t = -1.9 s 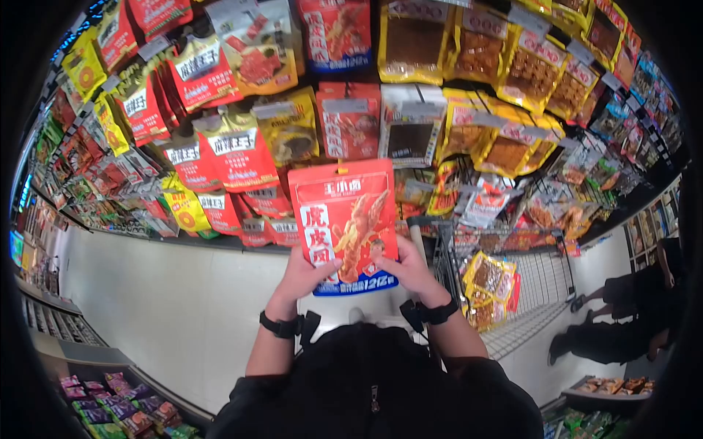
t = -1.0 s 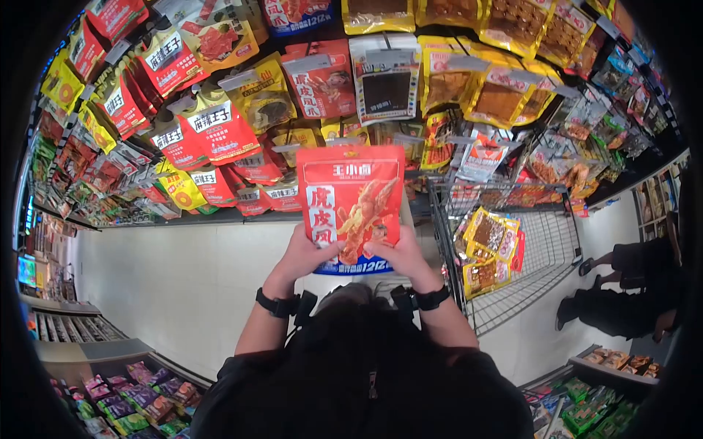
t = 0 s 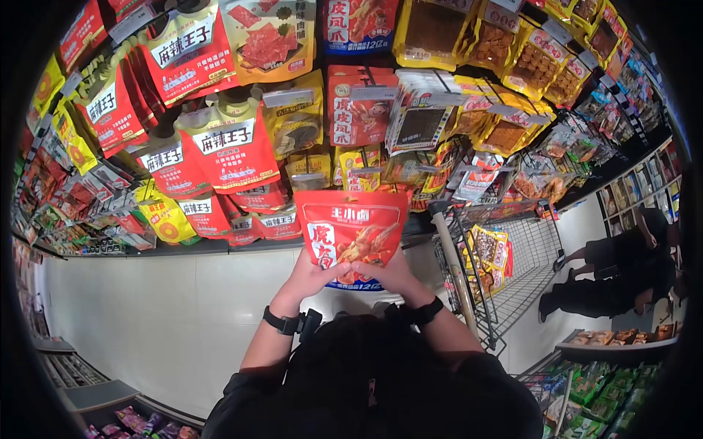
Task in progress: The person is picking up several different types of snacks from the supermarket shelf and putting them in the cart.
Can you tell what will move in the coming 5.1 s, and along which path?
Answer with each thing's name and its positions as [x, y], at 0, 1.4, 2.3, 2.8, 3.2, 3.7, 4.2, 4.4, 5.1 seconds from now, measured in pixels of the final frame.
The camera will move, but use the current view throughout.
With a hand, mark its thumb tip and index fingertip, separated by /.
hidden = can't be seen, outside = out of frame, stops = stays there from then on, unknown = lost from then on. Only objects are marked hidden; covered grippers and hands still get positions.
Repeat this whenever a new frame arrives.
red and blue chicken feet snack bag: [353, 236] [401, 218] [388, 210] [383, 207] [404, 211] [400, 223] [365, 234] [372, 235] [499, 198]
left hand: [347, 270]/[344, 243] [397, 247]/[388, 224] [379, 228]/[377, 222] [377, 231]/[379, 228] [401, 266]/[401, 238] [384, 250]/[362, 215] [380, 262]/[364, 231] [376, 268]/[370, 241] [377, 258]/[379, 243]
right hand: [354, 268]/[358, 240] [409, 225]/[403, 220] [419, 217]/[427, 198] [402, 235]/[405, 210] [425, 229]/[407, 210] unknown

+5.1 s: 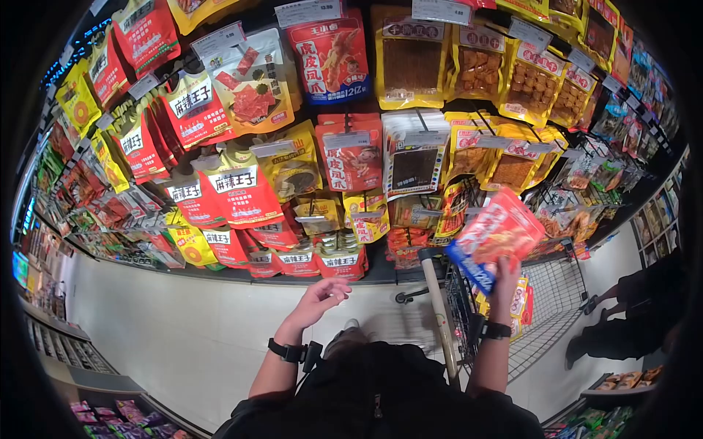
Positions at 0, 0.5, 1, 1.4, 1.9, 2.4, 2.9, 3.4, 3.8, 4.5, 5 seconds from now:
red and blue chicken feet snack bag: [495, 238] [545, 274] [398, 341] stops
white and orange meat jerky pouch: [252, 88] [252, 88] [252, 88] [252, 88] [249, 86] [252, 86] [243, 96] [224, 115] [197, 210] [206, 278] [202, 289]
wire shopping cart: [514, 309] [514, 309] [514, 309] [514, 309] [511, 309] [499, 313] [477, 320] [453, 338] [437, 345] [409, 351] [409, 351]
left hand: [342, 297]/[347, 283] [349, 298]/[355, 285] [337, 291]/[342, 284] [298, 251]/[300, 246] [240, 133]/[226, 120] [243, 106]/[224, 98] [228, 110]/[236, 104] [191, 135]/[201, 113] [188, 230]/[189, 210] [207, 292]/[209, 271] [207, 310]/[207, 281]
right hand: [497, 257]/[502, 249] [549, 282]/[546, 281] [539, 268]/[536, 265] [461, 294]/[462, 284] [444, 322]/[457, 310] [438, 350]/[445, 350] [415, 359]/[428, 359] [386, 373]/[400, 366] [370, 380]/[381, 379] [229, 308]/[244, 276] [221, 309]/[228, 280]

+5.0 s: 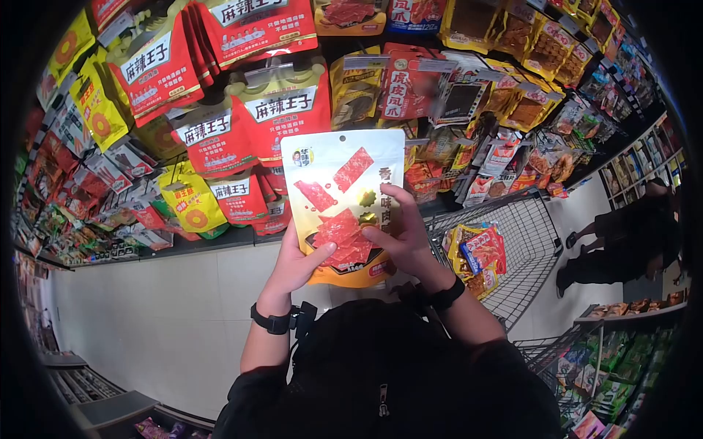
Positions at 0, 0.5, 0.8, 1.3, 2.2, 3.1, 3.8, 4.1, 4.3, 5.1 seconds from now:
white and orange meat jerky pouch: [344, 209] [339, 200] [334, 192] [389, 194] [375, 211] [305, 207] [310, 224] [395, 193] [486, 183] [465, 258]
left hand: [334, 244]/[319, 206] [331, 238]/[315, 202] [330, 234]/[314, 200] [350, 260]/[353, 214] [346, 267]/[335, 211] [321, 247]/[318, 218] [285, 254]/[306, 228] [308, 258]/[324, 225] [306, 261]/[317, 233] [299, 255]/[309, 238]
right hand: [366, 232]/[382, 189] [369, 226]/[379, 189] [373, 223]/[381, 190] [400, 226]/[373, 200] [425, 212]/[372, 204] [339, 273]/[346, 208] [357, 258]/[344, 237] [414, 240]/[422, 217] [486, 222]/[495, 212] [507, 259]/[506, 258]

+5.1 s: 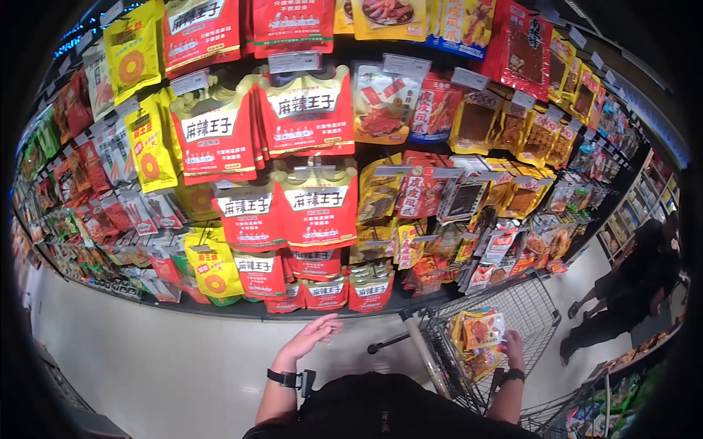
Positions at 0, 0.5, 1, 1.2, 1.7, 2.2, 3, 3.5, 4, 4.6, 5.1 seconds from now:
red crown-shaped spicy strip bag: [306, 112] [306, 112] [306, 112] [306, 112] [306, 112] [306, 112] [307, 114] [309, 113] [306, 128] [247, 231] [240, 242]
wire shopping cart: [488, 338] [488, 338] [486, 348] [482, 348] [457, 352] [448, 355] [454, 352] stops
left hand: [329, 327]/[336, 315] [336, 318]/[343, 309] [276, 338]/[282, 334] [240, 349]/[246, 346] [215, 330]/[221, 328] [222, 312]/[226, 309] [230, 294]/[235, 293] [222, 295]/[226, 295] [228, 297]/[234, 296] [209, 266]/[214, 252] [221, 276]/[221, 263]
right hand: [506, 332]/[505, 332] [468, 381]/[470, 371] [434, 385]/[440, 386] [426, 386]/[434, 386] [384, 397]/[391, 393] [350, 367]/[355, 364] [345, 139]/[363, 135] [327, 138]/[332, 135] [331, 154]/[333, 146] [277, 253]/[279, 247] [267, 256]/[270, 246]

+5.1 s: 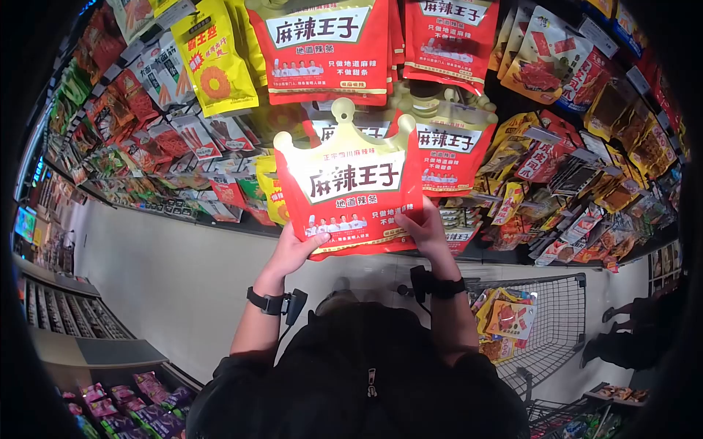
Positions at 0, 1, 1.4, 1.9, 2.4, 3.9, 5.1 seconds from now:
red crown-shaped spicy strip bag: [350, 187] [362, 208] [352, 204] [346, 210] [334, 196] [477, 213] [518, 314]
left hand: [326, 236]/[325, 215] [348, 266]/[349, 224] [310, 223]/[281, 192] [310, 237]/[308, 220] [342, 268]/[333, 219] [311, 251]/[315, 234] [339, 249]/[344, 241]
right hand: [395, 215]/[397, 200] [357, 258]/[362, 211] [381, 230]/[371, 215] [377, 230]/[367, 218] [343, 271]/[338, 223] [479, 247]/[487, 233] [537, 290]/[540, 288]

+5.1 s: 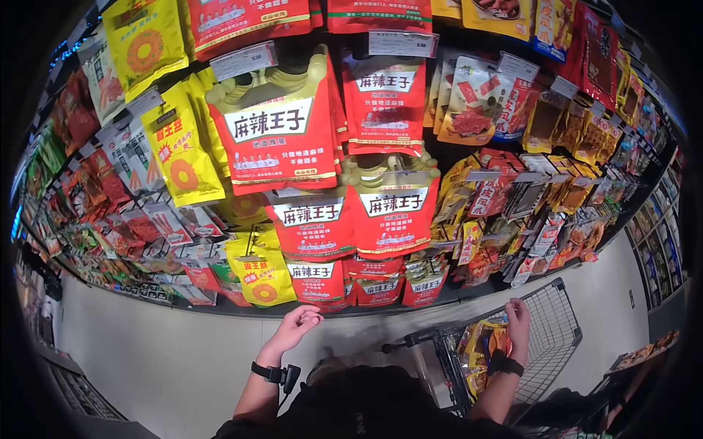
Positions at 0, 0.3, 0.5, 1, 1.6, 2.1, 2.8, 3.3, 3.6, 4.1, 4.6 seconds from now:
red crown-shaped spicy strip bag: [500, 333] [510, 344] stops
red crown-shaped spicy strip bag: [277, 130] [277, 130] [277, 130] [270, 126] [270, 129] [259, 159] [297, 281] [379, 274] [377, 271] [363, 265] [368, 268]
left hand: [315, 321]/[318, 313] [310, 324]/[312, 316] [301, 328]/[303, 319] [261, 348]/[263, 339] [260, 358]/[260, 348] [265, 359]/[266, 348] [278, 330]/[274, 315] [367, 362]/[377, 320] [341, 307]/[312, 265] [329, 300]/[324, 280] [332, 298]/[329, 280]
right hand: [511, 308]/[514, 305] [464, 289]/[463, 274] [408, 262]/[406, 252] [309, 171]/[325, 147] [299, 172]/[302, 158] [321, 180]/[316, 163] [358, 299]/[368, 265] [386, 340]/[379, 287] [418, 311]/[400, 281] [401, 294]/[398, 279] [405, 293]/[405, 278]

